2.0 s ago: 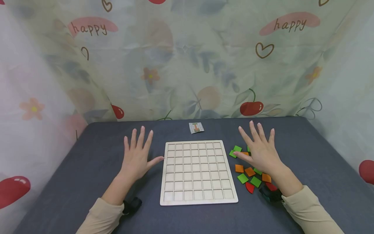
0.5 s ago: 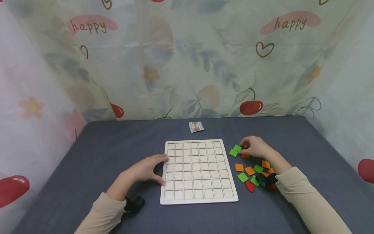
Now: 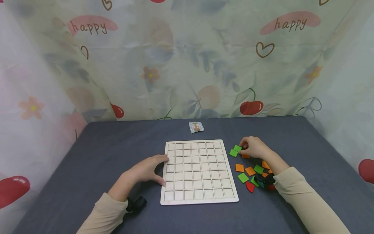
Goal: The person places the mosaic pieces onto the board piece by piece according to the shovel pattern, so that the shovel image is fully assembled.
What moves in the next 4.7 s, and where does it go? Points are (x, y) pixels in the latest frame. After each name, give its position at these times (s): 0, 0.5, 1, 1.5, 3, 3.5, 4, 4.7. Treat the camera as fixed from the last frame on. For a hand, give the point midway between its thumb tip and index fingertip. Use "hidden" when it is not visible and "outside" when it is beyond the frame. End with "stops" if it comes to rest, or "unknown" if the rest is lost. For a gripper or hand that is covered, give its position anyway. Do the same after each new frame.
green square tile: (237, 148) (238, 147) (235, 144) (226, 142) (202, 144) stops
right hand: (237, 149) (238, 147) (236, 144) (227, 141) (203, 142) (203, 142) (220, 139) (231, 150)

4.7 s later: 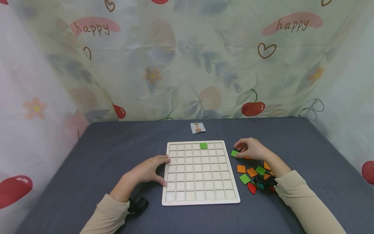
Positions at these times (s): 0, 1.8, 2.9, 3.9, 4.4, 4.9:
green square tile: (235, 153) (232, 150) (216, 146) (196, 144) stops
right hand: (233, 151) (231, 150) (215, 146) (195, 144) (195, 144) (201, 141)

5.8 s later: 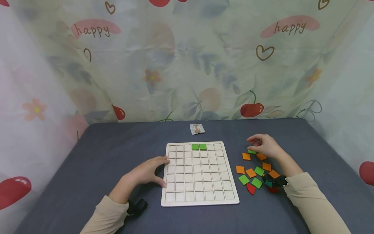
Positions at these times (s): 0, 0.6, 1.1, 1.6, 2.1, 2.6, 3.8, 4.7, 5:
green square tile: (252, 151) (252, 150) (251, 150) (252, 150) (248, 147) (241, 145) (208, 146) (192, 147) (189, 147)
right hand: (245, 143) (250, 149) (250, 150) (250, 150) (247, 147) (240, 146) (209, 146) (192, 145) (189, 146)

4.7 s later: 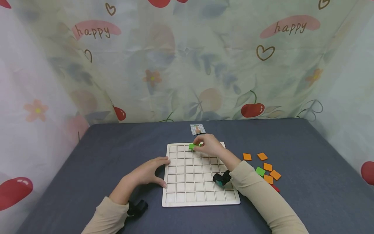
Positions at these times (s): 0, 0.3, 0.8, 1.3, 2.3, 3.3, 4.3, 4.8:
orange square tile: (247, 157) (247, 157) (247, 157) (247, 157) (247, 157) (244, 153) (229, 152) (218, 152)
right hand: (193, 146) (190, 146) (188, 146) (200, 142) (241, 155) (240, 154) (224, 153) (215, 152)

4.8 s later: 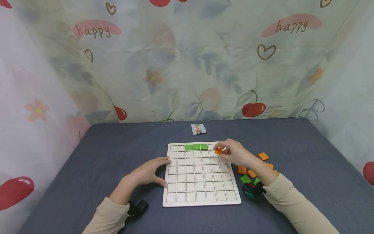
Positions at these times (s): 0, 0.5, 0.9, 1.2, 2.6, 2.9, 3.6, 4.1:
orange square tile: (219, 151) (209, 150) (203, 150) (199, 152) stops
right hand: (216, 152) (207, 151) (201, 150) (199, 151) (220, 149) (233, 160) (238, 169) (238, 168)

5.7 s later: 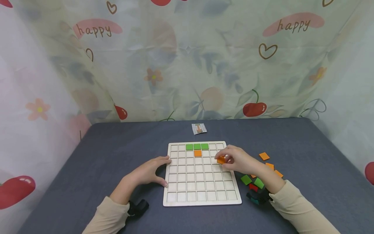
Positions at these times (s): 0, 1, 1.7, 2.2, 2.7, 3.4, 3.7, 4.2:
orange square tile: (221, 160) (207, 157) (200, 159) stops
right hand: (218, 161) (207, 157) (199, 158) (198, 158) (199, 158) (235, 150) (251, 150) (260, 154)

